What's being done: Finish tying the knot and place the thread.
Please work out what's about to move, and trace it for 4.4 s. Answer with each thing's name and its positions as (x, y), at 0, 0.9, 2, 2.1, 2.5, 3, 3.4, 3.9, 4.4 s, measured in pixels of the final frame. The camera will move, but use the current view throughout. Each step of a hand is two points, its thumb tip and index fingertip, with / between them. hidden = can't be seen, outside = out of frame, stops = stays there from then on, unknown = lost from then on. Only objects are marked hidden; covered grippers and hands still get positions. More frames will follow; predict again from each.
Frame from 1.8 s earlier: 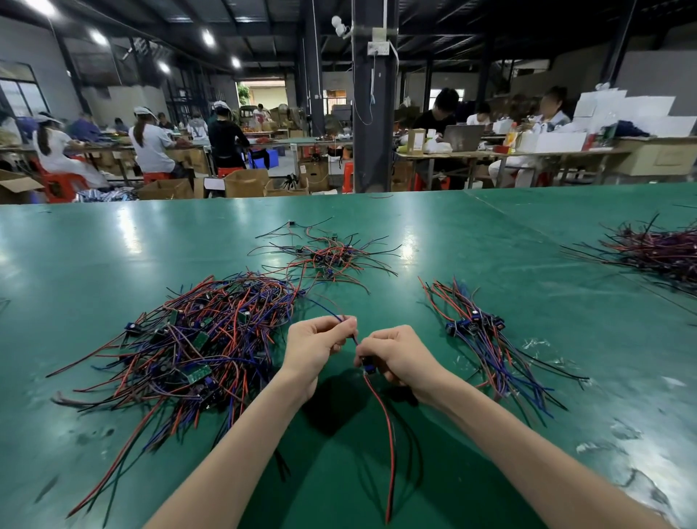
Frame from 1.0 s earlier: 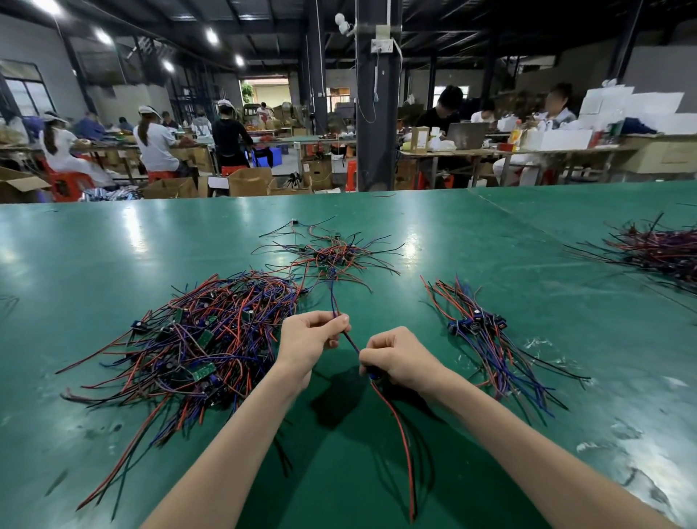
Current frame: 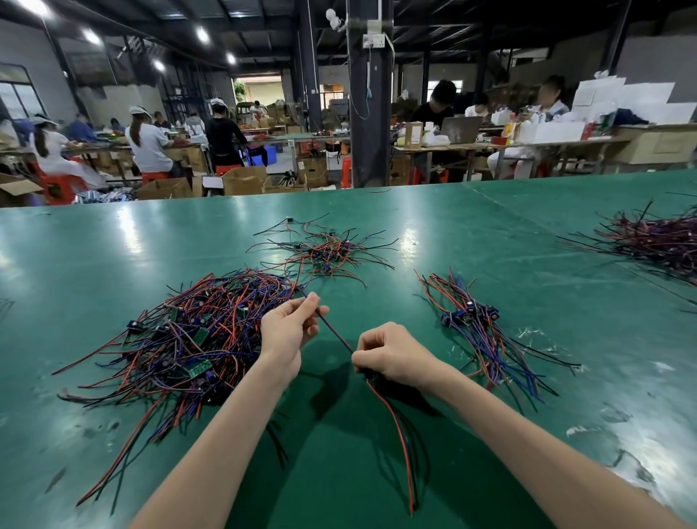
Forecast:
small circuit board with red, blue and black wires: (367, 372) (371, 366) (374, 348) (375, 344) (374, 344) (372, 345) stops
left hand: (316, 297)/(318, 303) (302, 289)/(311, 294) (322, 299)/(324, 301) (325, 306)/(326, 305) (325, 318)/(336, 309) (329, 327)/(342, 316) (332, 329)/(344, 317) (330, 327)/(346, 317) (334, 327)/(352, 316)
right hand: (353, 359)/(358, 370) (357, 353)/(360, 363) (364, 334)/(361, 344) (365, 332)/(365, 340) (363, 331)/(363, 341) (361, 333)/(362, 341) (362, 330)/(361, 341) (362, 329)/(361, 341) (358, 334)/(356, 345)

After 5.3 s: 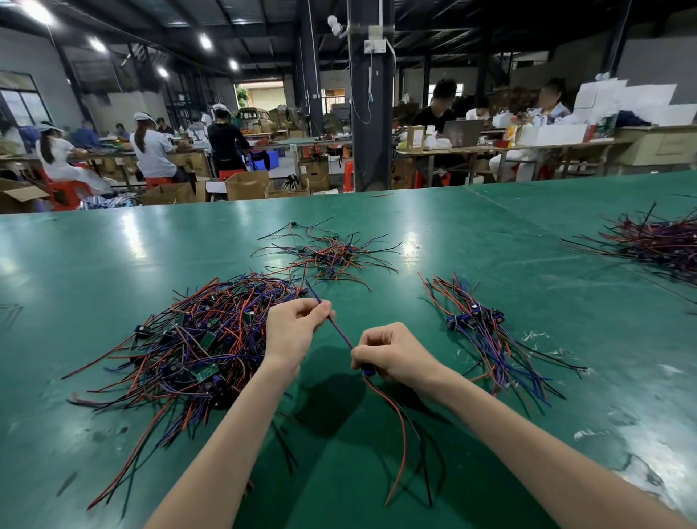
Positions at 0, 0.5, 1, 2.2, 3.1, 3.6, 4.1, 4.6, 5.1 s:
small circuit board with red, blue and black wires: (367, 370) (369, 373) (368, 373) (365, 380) (369, 381) (370, 383) (370, 385) stops
right hand: (354, 356)/(356, 366) (354, 360)/(357, 371) (355, 360)/(357, 371) (341, 362)/(354, 378) (347, 362)/(358, 380) (347, 366)/(360, 380) (348, 368)/(360, 383) stops

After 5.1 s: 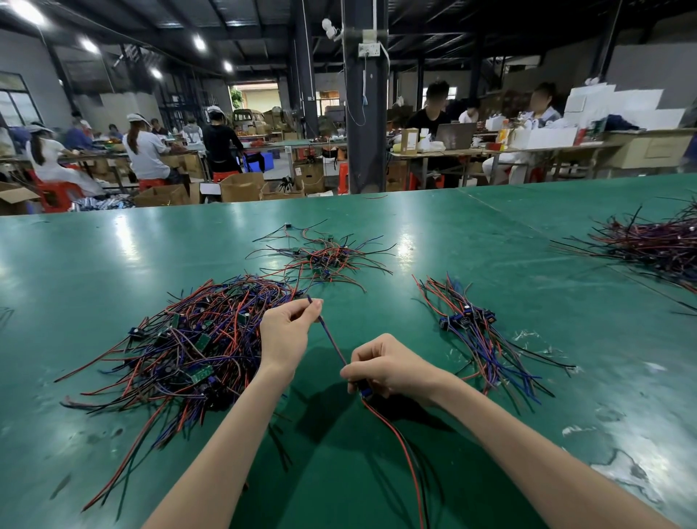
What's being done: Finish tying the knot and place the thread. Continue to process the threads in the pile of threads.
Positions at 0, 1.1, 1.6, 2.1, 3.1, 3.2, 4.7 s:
small circuit board with red, blue and black wires: (364, 388) (382, 347) (383, 344) (387, 335) (393, 325) (392, 325) (383, 312)
left hand: (319, 300)/(322, 316) (320, 304)/(330, 306) (330, 310)/(343, 314) (334, 335)/(360, 332) (355, 356)/(382, 340) (365, 346)/(382, 339) (383, 336)/(394, 339)
right hand: (342, 373)/(354, 387) (368, 326)/(372, 341) (369, 322)/(373, 339) (376, 312)/(380, 330) (385, 302)/(382, 320) (384, 303)/(381, 320) (368, 320)/(365, 326)

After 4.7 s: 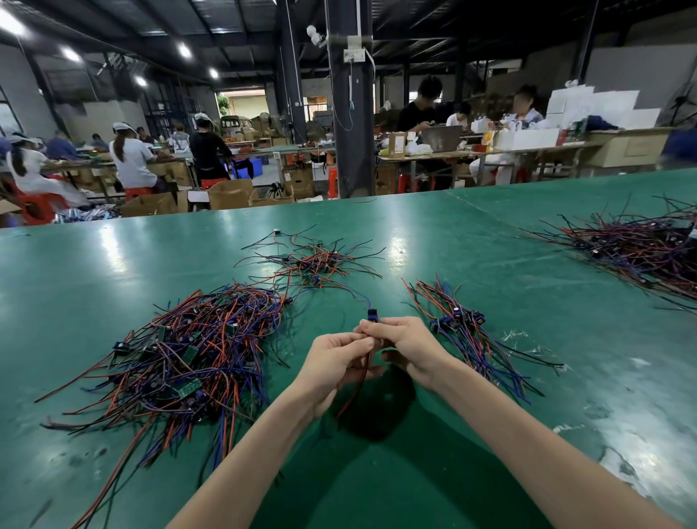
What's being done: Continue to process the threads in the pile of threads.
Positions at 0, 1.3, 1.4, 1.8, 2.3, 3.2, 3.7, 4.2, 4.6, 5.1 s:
small circuit board with red, blue and black wires: (372, 319) (388, 301) (391, 302) (396, 299) (408, 295) (416, 285) (412, 288) (413, 288) (447, 293) (451, 308)
left hand: (373, 343)/(385, 345) (390, 360)/(398, 372) (395, 360)/(407, 371) (399, 368)/(411, 381) (402, 368)/(417, 381) (411, 375)/(428, 395) (403, 372)/(416, 409) (409, 376)/(428, 420) (426, 387)/(441, 423) (414, 384)/(426, 399)
right hand: (358, 327)/(355, 333) (371, 308)/(367, 318) (375, 308)/(371, 320) (381, 303)/(375, 316) (394, 299)/(387, 311) (401, 288)/(395, 297) (397, 292)/(391, 301) (395, 294)/(389, 305) (438, 304)/(443, 320) (450, 321)/(463, 304)

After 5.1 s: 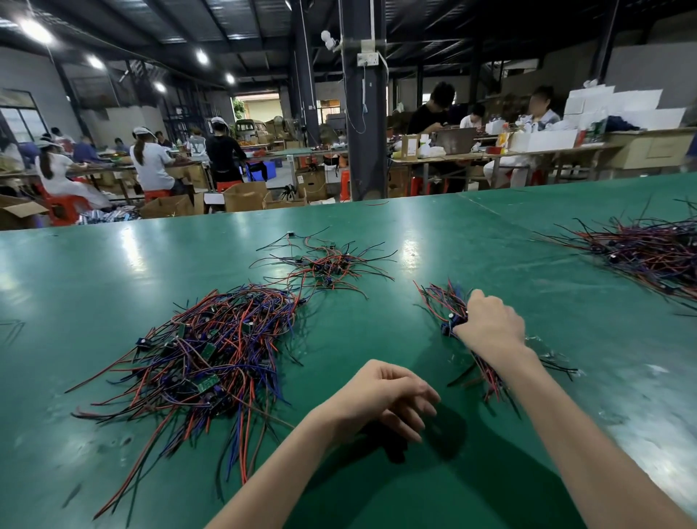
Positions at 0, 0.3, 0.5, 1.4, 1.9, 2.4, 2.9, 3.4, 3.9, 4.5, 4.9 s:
small circuit board with red, blue and black wires: hidden hidden hidden (224, 316) (322, 331) (365, 331) (384, 330) (391, 329) (388, 342) (386, 364) (376, 377)
left hand: (424, 385)/(437, 400) (329, 324)/(328, 329) (257, 334)/(254, 326) (225, 314)/(229, 305) (313, 291)/(316, 286) (358, 336)/(359, 331) (379, 343)/(388, 347) (381, 344)/(403, 346) (396, 373)/(417, 378) (358, 329)/(368, 351) (369, 348)/(373, 344)
right hand: (461, 324)/(475, 307) (441, 339)/(443, 317) (429, 343)/(435, 303) (386, 342)/(381, 328) (341, 361)/(335, 336) (363, 329)/(353, 324) (376, 318)/(366, 313) (387, 306)/(379, 320) (376, 321)/(378, 337) (364, 350)/(377, 355) (355, 361)/(366, 370)

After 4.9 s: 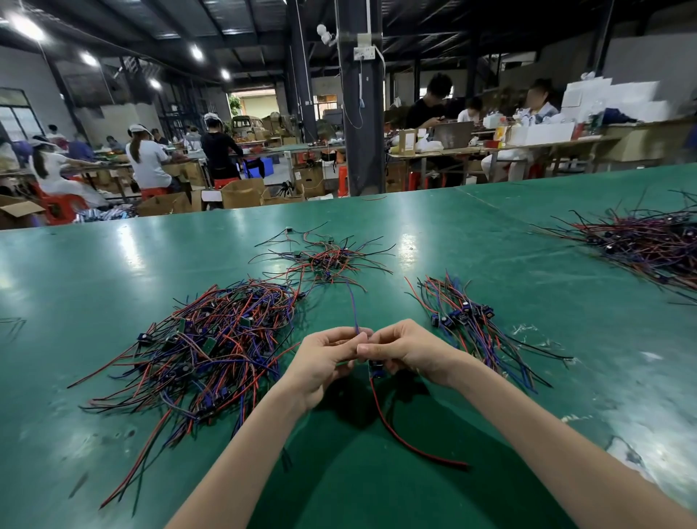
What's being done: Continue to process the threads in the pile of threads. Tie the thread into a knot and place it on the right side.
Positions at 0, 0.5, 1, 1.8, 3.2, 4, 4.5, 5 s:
small circuit board with red, blue and black wires: (376, 368) (371, 370) (368, 374) (368, 373) (363, 390) stops
left hand: (368, 339)/(372, 335) (365, 335)/(360, 332) (366, 338)/(359, 337) (367, 338)/(358, 338) (330, 313)/(322, 323) (305, 300)/(303, 317) (295, 296)/(299, 315) (295, 293)/(300, 311)
right hand: (355, 352)/(365, 360) (354, 353)/(352, 358) (357, 357)/(356, 367) (359, 357)/(365, 363) (345, 376)/(352, 389) stops

